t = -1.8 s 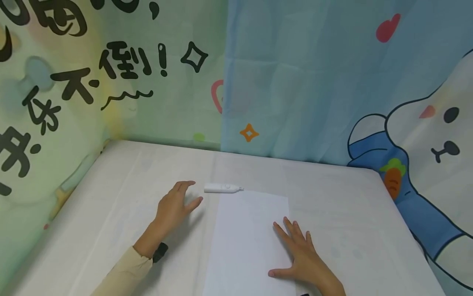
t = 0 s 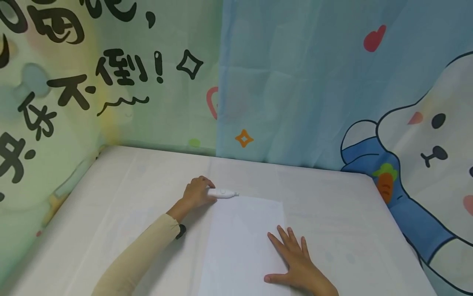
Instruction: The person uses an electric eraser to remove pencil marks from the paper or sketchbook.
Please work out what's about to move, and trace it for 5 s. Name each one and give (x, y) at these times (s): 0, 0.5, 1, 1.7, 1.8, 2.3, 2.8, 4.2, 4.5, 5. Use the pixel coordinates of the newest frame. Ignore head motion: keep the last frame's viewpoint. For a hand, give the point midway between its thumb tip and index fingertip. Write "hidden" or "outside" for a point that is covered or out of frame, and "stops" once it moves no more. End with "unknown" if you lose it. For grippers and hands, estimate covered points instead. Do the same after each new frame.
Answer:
white electric eraser: (220, 193) (219, 192) (215, 186) (217, 190) (218, 190) (220, 199) (217, 200) (219, 208) stops
left hand: (232, 191) (232, 191) (232, 182) (236, 186) (236, 186) (237, 192) (236, 197) (237, 205) stops

